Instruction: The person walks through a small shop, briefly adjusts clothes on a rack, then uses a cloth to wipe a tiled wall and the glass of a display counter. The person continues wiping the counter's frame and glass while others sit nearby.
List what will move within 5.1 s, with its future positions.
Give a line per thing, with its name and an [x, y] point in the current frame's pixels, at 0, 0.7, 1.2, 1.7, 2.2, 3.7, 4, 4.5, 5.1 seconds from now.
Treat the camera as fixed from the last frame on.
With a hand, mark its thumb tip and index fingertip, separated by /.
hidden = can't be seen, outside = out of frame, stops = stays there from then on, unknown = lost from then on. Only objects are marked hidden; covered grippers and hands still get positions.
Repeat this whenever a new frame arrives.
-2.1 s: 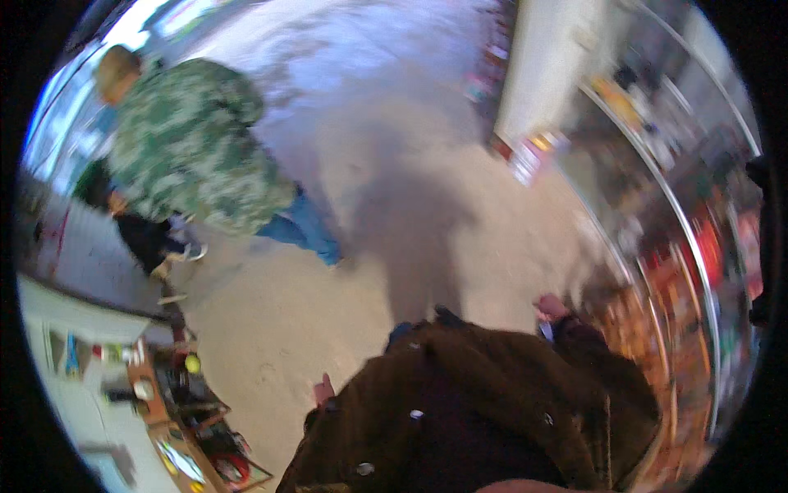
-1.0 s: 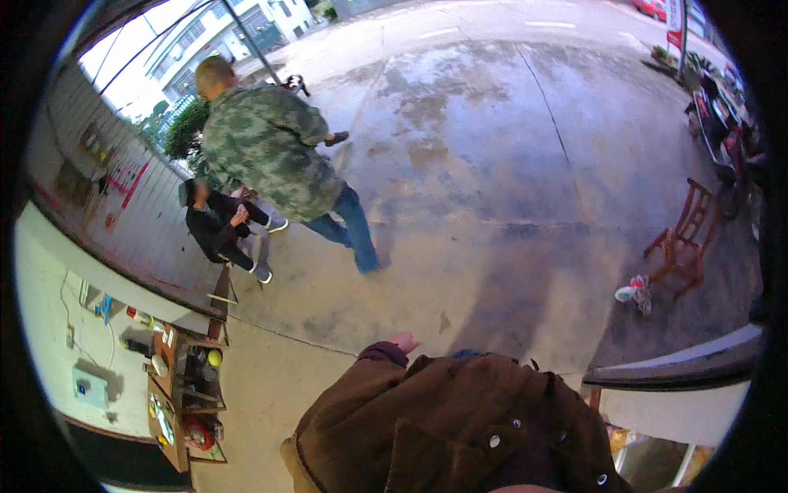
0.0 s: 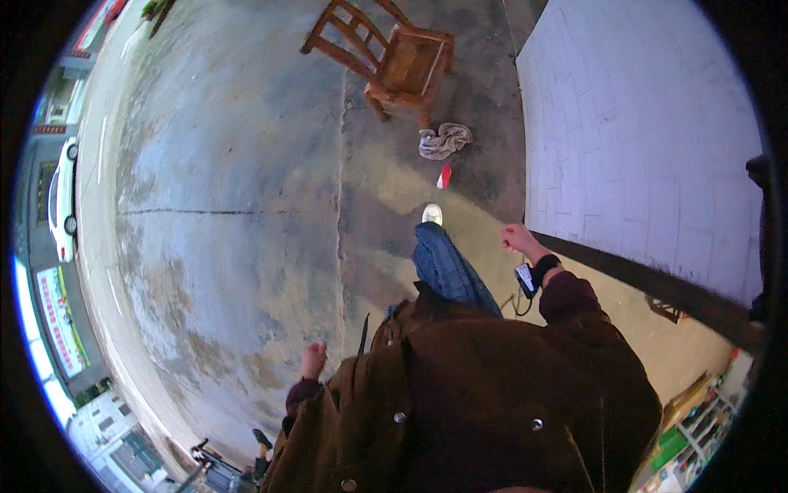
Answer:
beige cleaning cloth: [445, 141] [449, 139] [437, 133] [454, 71] [621, 135] [684, 40] hidden hidden hidden
left hand: [326, 344]/[324, 351] [306, 298]/[304, 309] [310, 280]/[308, 285] [415, 104]/[422, 69] [624, 106]/[647, 103] outside outside outside outside
right hand: [497, 231]/[501, 240] [435, 157]/[438, 155] [445, 145]/[450, 142] [489, 82]/[474, 75] [639, 159]/[643, 136] [684, 32]/[685, 30] unknown

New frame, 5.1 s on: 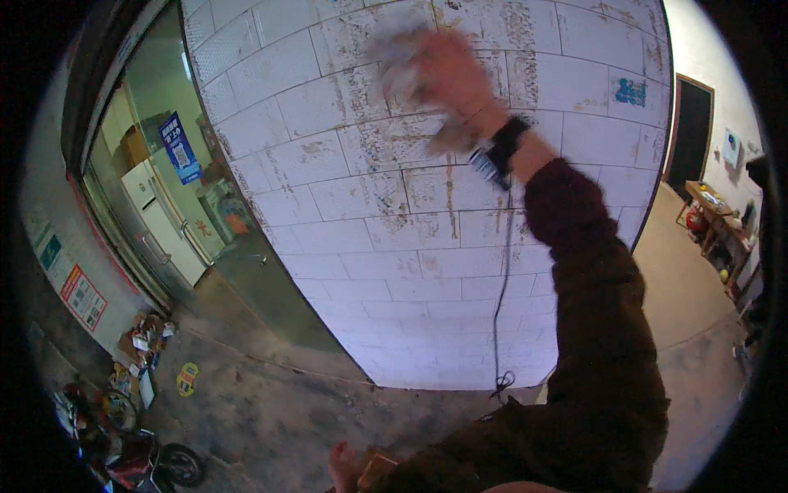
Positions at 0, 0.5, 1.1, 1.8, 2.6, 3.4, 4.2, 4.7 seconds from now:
beige cleaning cloth: [406, 68] outside [319, 198] [658, 145] [392, 185] [597, 82] [405, 222] [334, 276]
left hand: [345, 444]/[344, 441] [347, 433]/[340, 426] [362, 434]/[356, 430] [369, 429]/[360, 419] [338, 437]/[336, 431] [373, 420]/[366, 410] [371, 487]/[362, 483] outside
right hand: [428, 86]/[421, 65] [538, 3]/outside [338, 205]/[334, 195] [648, 148]/[660, 140] [410, 200]/[398, 191] [592, 87]/[614, 76] unknown

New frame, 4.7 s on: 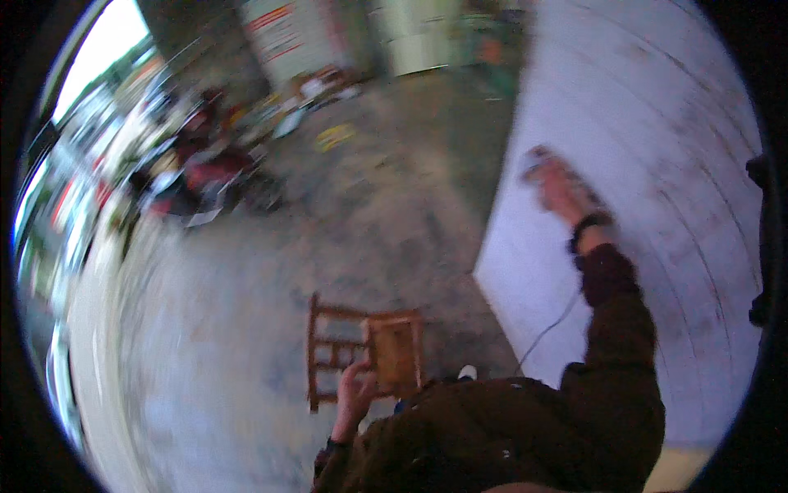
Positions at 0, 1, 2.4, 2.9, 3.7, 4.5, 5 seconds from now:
beige cleaning cloth: [542, 166] hidden hidden [671, 366] [703, 434] [738, 380] outside
left hand: [375, 376]/[370, 364] [392, 330]/[396, 318] [435, 312]/[440, 300] [441, 298]/[448, 285] [464, 299]/[471, 287] [471, 313]/[478, 303] [520, 389]/[526, 384]

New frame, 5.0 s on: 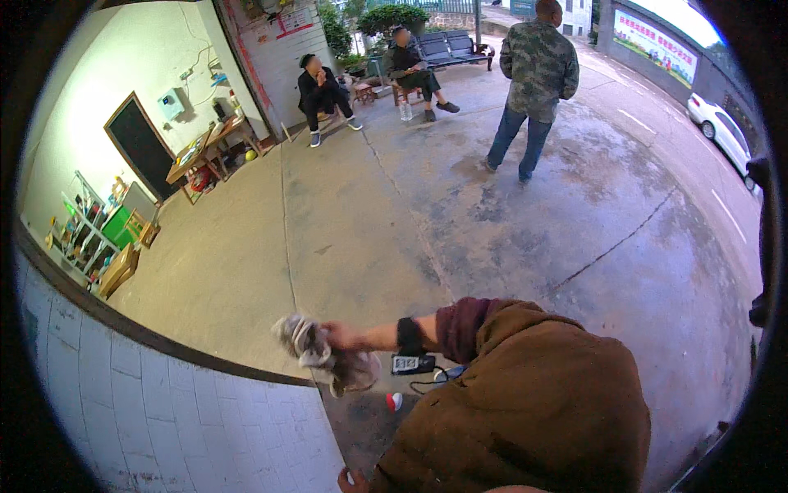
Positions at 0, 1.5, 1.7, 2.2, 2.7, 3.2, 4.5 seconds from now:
beige cleaning cloth: [320, 351] [304, 244] [288, 253] [233, 265] [110, 257] [168, 350] [143, 327]
left hand: [350, 465]/[344, 464] [308, 350]/[299, 353] [321, 350]/[311, 356] [343, 331]/[339, 343] [367, 331]/[369, 344] [396, 339]/[397, 349] [358, 316]/[366, 326]
right hand: [306, 336]/[304, 338] [302, 215]/[292, 230] [282, 229]/[276, 247] [226, 248]/[219, 268] [49, 206]/[34, 167] [182, 350]/[171, 355] [59, 255]/[41, 267]

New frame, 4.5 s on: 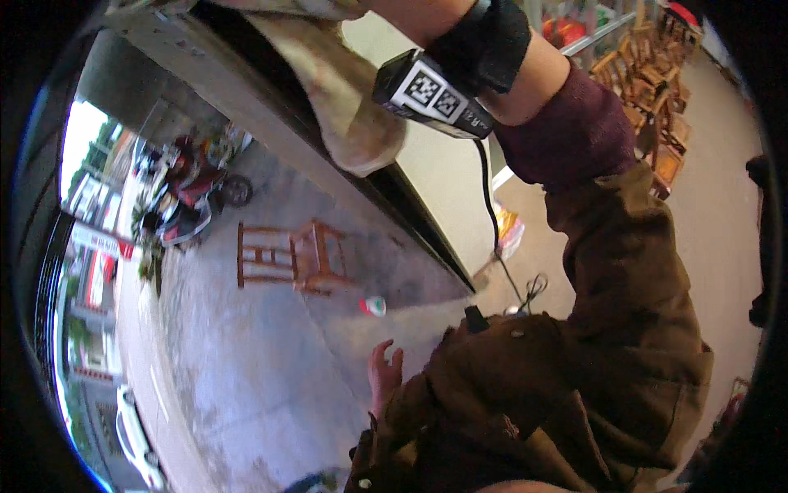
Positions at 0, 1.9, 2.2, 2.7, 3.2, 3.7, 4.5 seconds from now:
beige cleaning cloth: [339, 86] hidden hidden hidden hidden [357, 127] [300, 133]
left hand: [396, 349]/[387, 341] [540, 428]/[529, 436] [519, 429]/[505, 437] [458, 420]/[441, 426] [459, 397]/[445, 398] [459, 419]/[448, 416] [504, 419]/[488, 422]

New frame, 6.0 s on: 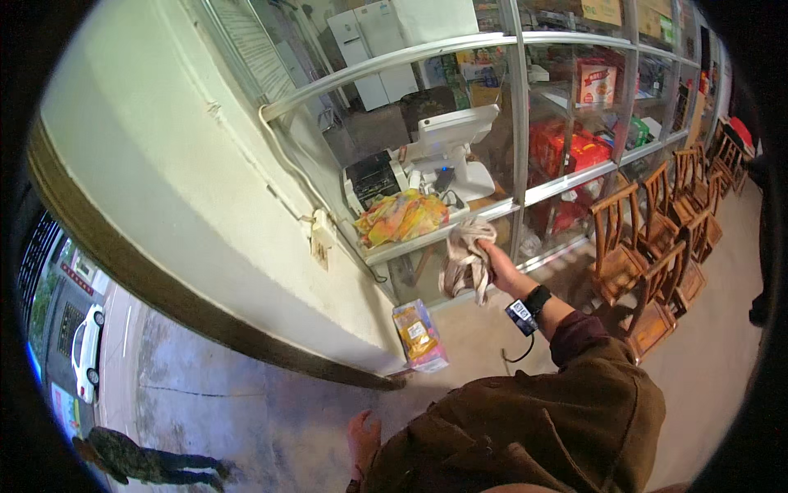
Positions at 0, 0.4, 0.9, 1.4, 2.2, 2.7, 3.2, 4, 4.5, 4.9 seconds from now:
beige cleaning cloth: [468, 259] [510, 127] [506, 51] [480, 76] [426, 244] [496, 87] [419, 91] [359, 203] [431, 240] [319, 235]
left hand: [376, 421]/[369, 415] [390, 368]/[381, 361] [410, 319]/[400, 318] [414, 336]/[402, 335] [414, 361]/[403, 361] [412, 312]/[402, 309] [398, 344]/[387, 345] [394, 371]/[382, 372] [402, 359]/[391, 359] [401, 358]/[389, 358]
right hand: [480, 242]/[465, 246] [523, 124]/[518, 119] [509, 54]/[514, 37] [467, 82]/[472, 65] [436, 241]/[426, 241] [512, 80]/[513, 71] [410, 101]/[413, 81] [353, 216]/[344, 214] [426, 230]/[415, 228] [319, 218]/[313, 210]

